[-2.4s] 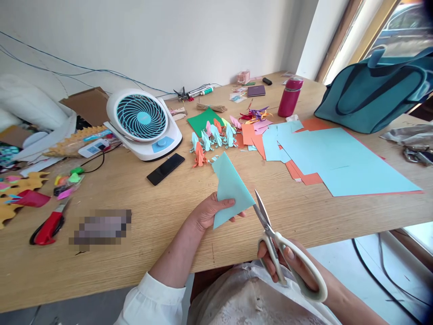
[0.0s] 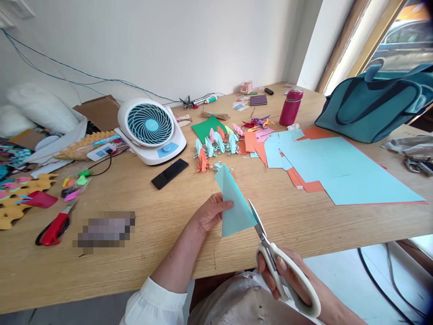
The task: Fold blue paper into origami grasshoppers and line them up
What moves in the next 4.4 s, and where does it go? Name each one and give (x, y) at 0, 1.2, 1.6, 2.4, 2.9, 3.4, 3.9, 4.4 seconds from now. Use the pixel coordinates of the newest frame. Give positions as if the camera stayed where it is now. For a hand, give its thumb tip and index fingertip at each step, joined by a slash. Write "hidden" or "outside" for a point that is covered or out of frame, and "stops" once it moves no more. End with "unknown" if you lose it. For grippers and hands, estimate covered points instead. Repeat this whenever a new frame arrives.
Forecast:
white-handled scissors: (272, 255) (269, 251) (269, 250) (267, 243) (266, 239) (267, 238) (269, 247) (281, 216)
folded light blue paper triangle: (234, 202) (235, 206) (235, 207) (237, 213) (237, 213) (237, 214) (227, 195) (230, 205)
left hand: (233, 204)/(237, 202) (238, 209)/(240, 206) (239, 210)/(241, 208) (241, 213)/(244, 211) (242, 214)/(245, 212) (242, 214)/(246, 212) (228, 194)/(228, 192) (228, 199)/(234, 199)
right hand: (274, 257)/(261, 276) (269, 252)/(258, 270) (267, 248)/(261, 271) (264, 240)/(254, 262) (264, 237)/(251, 257) (265, 233)/(255, 258) (270, 246)/(256, 263) (268, 228)/(256, 214)

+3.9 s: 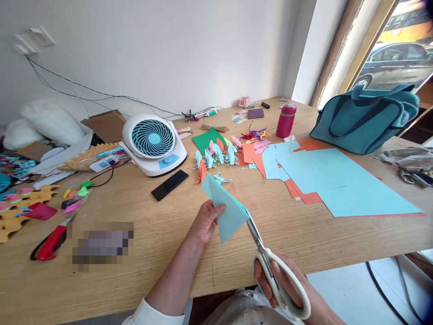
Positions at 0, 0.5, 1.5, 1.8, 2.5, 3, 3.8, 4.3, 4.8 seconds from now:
white-handled scissors: (268, 262) (279, 232) (274, 217) (270, 230) (261, 262) (261, 251) (265, 259) (265, 263) (263, 259)
folded light blue paper triangle: (226, 208) (228, 218) (226, 195) (212, 193) (216, 197) (213, 201) (213, 201) (213, 201) (216, 201)
left hand: (227, 206)/(227, 205) (226, 212)/(232, 212) (231, 198)/(231, 194) (212, 192)/(212, 189) (215, 196)/(215, 191) (230, 206)/(228, 201) unknown
right hand: (268, 261)/(256, 280) (265, 242)/(254, 227) (260, 224)/(258, 221) unknown

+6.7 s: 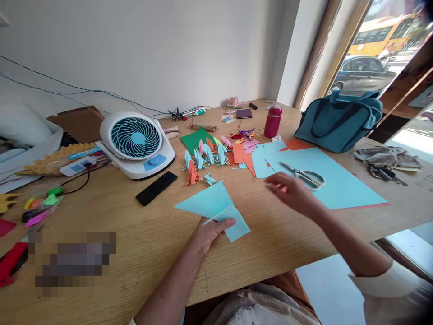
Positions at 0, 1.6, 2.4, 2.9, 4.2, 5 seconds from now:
folded light blue paper triangle: hidden (220, 198) (218, 197) (237, 215) (239, 228) (244, 230)
right hand: (271, 186)/(269, 184) (253, 176)/(250, 176) (234, 211)/(237, 214) (258, 221)/(250, 217) (266, 227)/(265, 229) (265, 224)/(266, 227)

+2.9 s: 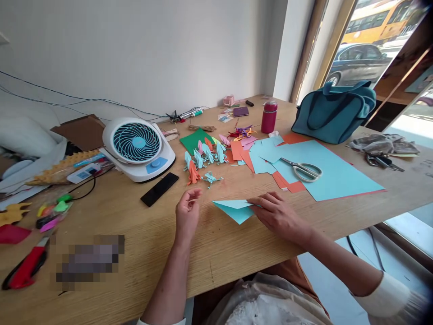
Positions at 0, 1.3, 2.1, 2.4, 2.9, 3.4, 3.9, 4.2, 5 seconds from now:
folded light blue paper triangle: (237, 209) (241, 222) (245, 224) (243, 224) stops
left hand: (198, 204)/(201, 192) (238, 228)/(238, 234) (238, 216)/(236, 221) (237, 214)/(235, 219) (234, 211)/(233, 215) stops
right hand: (258, 213)/(250, 211) (266, 219)/(265, 221) (265, 216)/(266, 219) (261, 213)/(265, 219) (260, 215)/(266, 218) (260, 214)/(265, 218) (265, 215)/(264, 216) (267, 224)/(257, 214) (269, 228)/(263, 213)

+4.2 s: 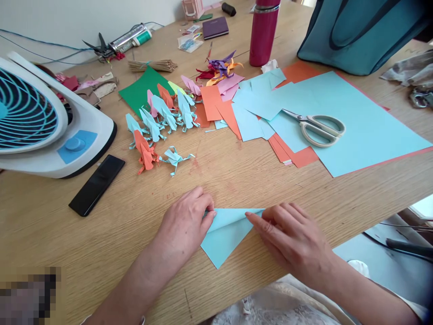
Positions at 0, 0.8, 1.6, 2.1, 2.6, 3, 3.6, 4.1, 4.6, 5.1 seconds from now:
folded light blue paper triangle: (225, 231) (225, 229) (225, 228) (226, 226) (225, 227) (225, 228) (224, 228) (231, 230) (214, 221) (211, 220)
left hand: (209, 211)/(210, 217) (210, 210)/(209, 217) (211, 208)/(209, 216) (210, 209)/(209, 216) (209, 209)/(209, 216) (209, 209)/(209, 216) (206, 208)/(206, 215) (215, 220)/(227, 220) (237, 245)/(250, 218) (245, 248)/(249, 216)
right hand: (264, 228)/(248, 216) (266, 230)/(257, 211) (267, 229)/(261, 208) (268, 229)/(261, 207) (267, 228)/(260, 206) (268, 228)/(261, 207) (267, 228)/(261, 206) (267, 227)/(261, 208) stops

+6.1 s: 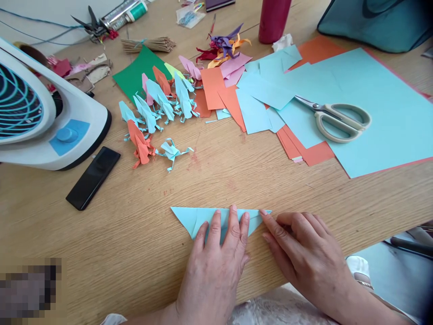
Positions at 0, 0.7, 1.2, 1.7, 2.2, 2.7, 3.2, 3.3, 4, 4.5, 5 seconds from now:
folded light blue paper triangle: (210, 218) (209, 220) (208, 221) (207, 222) (207, 222) (207, 223) (212, 223) (213, 223) (219, 231) (220, 234) (213, 249)
left hand: (245, 249)/(247, 216) (247, 252)/(247, 216) (248, 252)/(247, 216) (249, 252)/(247, 216) (248, 249)/(246, 215) (249, 251)/(243, 216) (247, 259)/(232, 222) (245, 261)/(228, 224) (235, 268)/(213, 235) (215, 269)/(205, 241) (201, 271)/(195, 246)
right hand: (271, 234)/(262, 215) (275, 241)/(261, 220) (269, 240)/(254, 220) (269, 238)/(254, 220) (270, 244)/(252, 227) (269, 246)/(250, 224) (270, 244)/(251, 224) (270, 243)/(250, 224) (273, 241)/(250, 224) (261, 229)/(255, 209) (256, 241)/(265, 247)

